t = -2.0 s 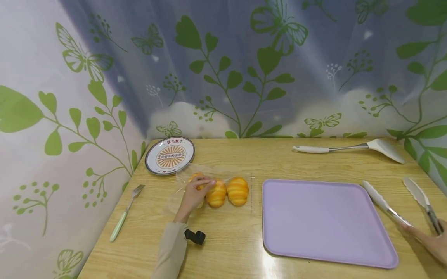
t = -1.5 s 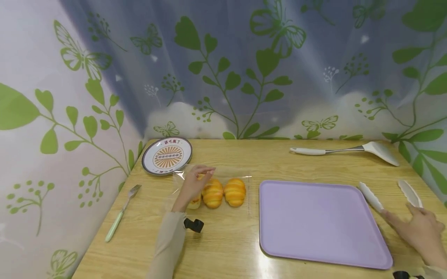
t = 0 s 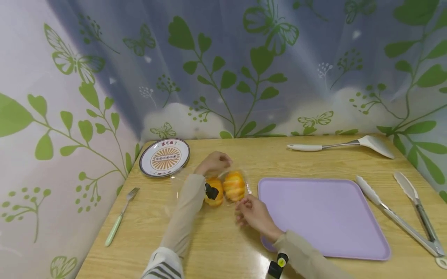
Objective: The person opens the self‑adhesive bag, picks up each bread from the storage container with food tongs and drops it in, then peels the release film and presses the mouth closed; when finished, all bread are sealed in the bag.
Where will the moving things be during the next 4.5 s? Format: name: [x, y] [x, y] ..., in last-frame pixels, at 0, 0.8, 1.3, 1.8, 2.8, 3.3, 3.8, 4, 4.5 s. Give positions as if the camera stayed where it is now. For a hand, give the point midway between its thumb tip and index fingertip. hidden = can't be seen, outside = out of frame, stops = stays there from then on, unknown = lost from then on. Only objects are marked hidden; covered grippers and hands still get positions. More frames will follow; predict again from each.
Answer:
clear plastic bag of bread rolls: [215, 191] [222, 167] [219, 174] [220, 172] [224, 175] stops
left hand: [231, 161] [192, 148] [190, 155] [190, 154] [205, 156] [200, 155] [202, 157] [195, 155] [196, 155]
right hand: [238, 201] [250, 152] [243, 154] [245, 155] [241, 162] [241, 162] [240, 157] [245, 153] [242, 154]

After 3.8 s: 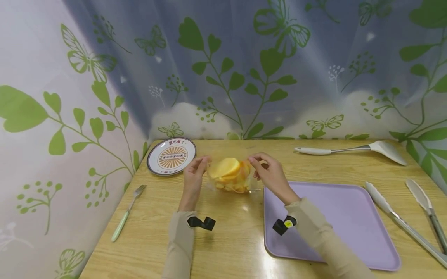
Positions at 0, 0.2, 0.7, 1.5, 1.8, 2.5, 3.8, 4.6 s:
left hand: [209, 157] [202, 155] [203, 156] [199, 154] [210, 156] [201, 154] [208, 156] [212, 156]

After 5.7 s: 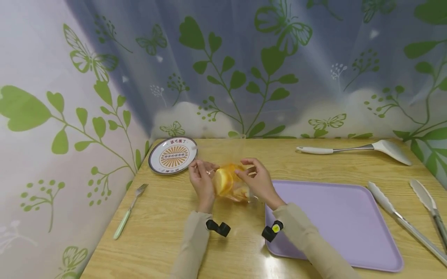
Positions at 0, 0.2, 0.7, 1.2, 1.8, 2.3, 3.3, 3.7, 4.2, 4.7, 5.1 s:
clear plastic bag of bread rolls: [230, 181] [232, 181] [229, 181] [230, 178] [233, 180] [232, 179] [226, 188] stops
left hand: [203, 159] [204, 159] [199, 157] [203, 155] [214, 152] [206, 151] [208, 147] [210, 148] [211, 149] stops
right hand: [238, 165] [239, 164] [242, 162] [244, 160] [243, 157] [249, 154] [216, 149] [212, 146] [215, 146] [218, 146] [223, 142]

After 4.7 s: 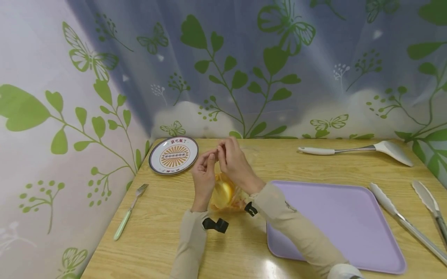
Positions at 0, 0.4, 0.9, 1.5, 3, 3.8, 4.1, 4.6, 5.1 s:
clear plastic bag of bread rolls: [227, 191] [227, 189] [226, 191] [223, 186] [217, 185] [218, 185] [217, 185] [219, 185] [228, 183]
thin clear release film strip: hidden hidden hidden [234, 146] [310, 148] [247, 238] stops
left hand: [216, 151] [215, 151] [215, 151] [199, 148] [186, 154] [189, 153] [190, 153] [194, 153] [197, 152]
right hand: [220, 147] [225, 142] [216, 149] [251, 132] [326, 136] [245, 206] [253, 184] [237, 152] [252, 152]

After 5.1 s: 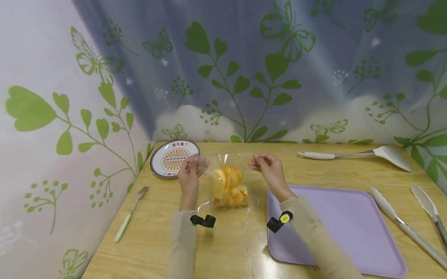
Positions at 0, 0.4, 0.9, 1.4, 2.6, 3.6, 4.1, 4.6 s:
left hand: [198, 154] [202, 156] [200, 160] [197, 164] [214, 161] [214, 163] [208, 161] unknown
right hand: [253, 155] [254, 153] [258, 157] [257, 168] [250, 158] [242, 168] [254, 165] unknown

